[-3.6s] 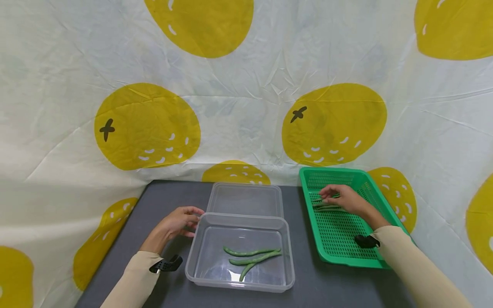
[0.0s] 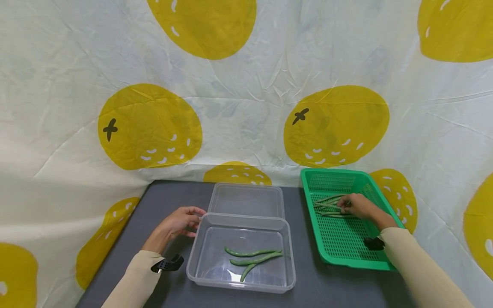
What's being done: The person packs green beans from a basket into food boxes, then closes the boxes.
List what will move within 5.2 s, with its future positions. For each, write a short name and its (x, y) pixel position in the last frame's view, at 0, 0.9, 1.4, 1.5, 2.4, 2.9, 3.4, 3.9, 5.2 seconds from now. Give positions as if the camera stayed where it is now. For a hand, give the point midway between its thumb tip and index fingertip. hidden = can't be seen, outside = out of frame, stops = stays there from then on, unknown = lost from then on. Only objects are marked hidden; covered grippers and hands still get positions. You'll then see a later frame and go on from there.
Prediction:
green bean: (338, 206) (334, 202) (332, 201) (330, 200) (313, 202) (306, 206) (295, 211) (285, 216) (258, 233)
right hand: (346, 210) (342, 208) (340, 206) (339, 205) (325, 209) (316, 212) (306, 217) (296, 223) (272, 239)

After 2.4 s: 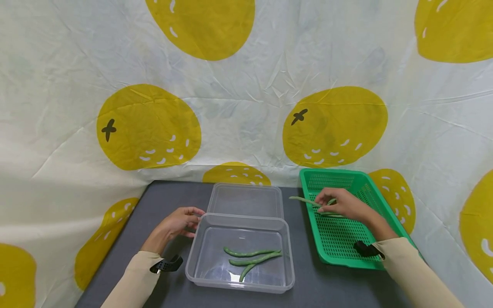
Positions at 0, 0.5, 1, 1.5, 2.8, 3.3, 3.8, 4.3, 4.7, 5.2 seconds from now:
green bean: (312, 203) (305, 206) (294, 212) (284, 216) (257, 234) (242, 236) stops
right hand: (324, 209) (314, 212) (305, 218) (295, 224) (271, 240) (272, 238) (282, 235) (291, 229) (299, 223) (308, 214)

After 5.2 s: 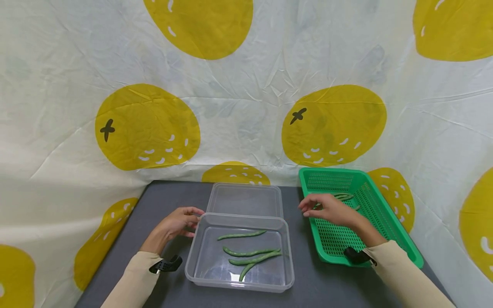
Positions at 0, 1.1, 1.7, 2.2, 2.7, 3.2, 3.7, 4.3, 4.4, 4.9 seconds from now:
green bean: (341, 215) (341, 215) (341, 215) (340, 216) (340, 217) (339, 219) (339, 219) (336, 209) stops
right hand: (308, 214) (330, 207) (336, 211) (340, 217) (342, 218) (344, 220) (344, 218) (341, 209) stops

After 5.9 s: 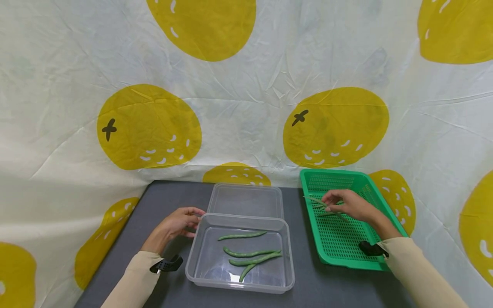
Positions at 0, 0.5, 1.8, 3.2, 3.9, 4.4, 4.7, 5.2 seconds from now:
green bean: (324, 204) (317, 204) (298, 213) (266, 233) (253, 252) (255, 256) stops
right hand: (331, 208) (324, 209) (302, 218) (272, 238) (263, 242) (269, 241) (276, 239) (285, 233)

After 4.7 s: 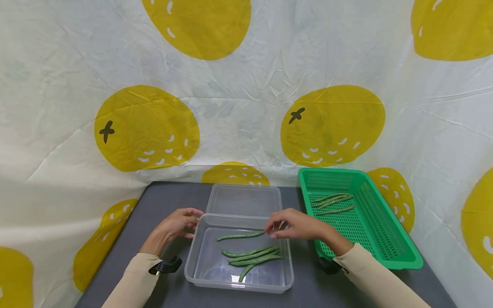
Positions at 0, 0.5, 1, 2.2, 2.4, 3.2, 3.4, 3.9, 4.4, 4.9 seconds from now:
right hand: (274, 237) (283, 231) (290, 224) (317, 209) (321, 209) (333, 208) (335, 210) (339, 212) (341, 214) (345, 216)

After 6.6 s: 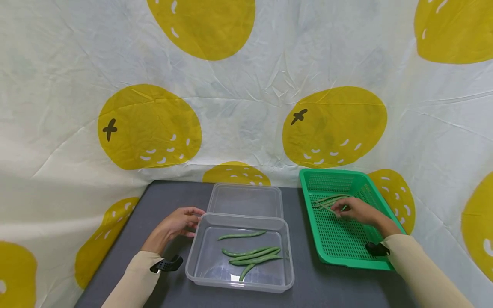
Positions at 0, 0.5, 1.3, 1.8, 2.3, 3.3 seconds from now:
green bean: (335, 212) (333, 209) (327, 206) (320, 206) (312, 208) (296, 214)
right hand: (340, 214) (338, 210) (333, 209) (327, 210) (318, 213) (298, 219)

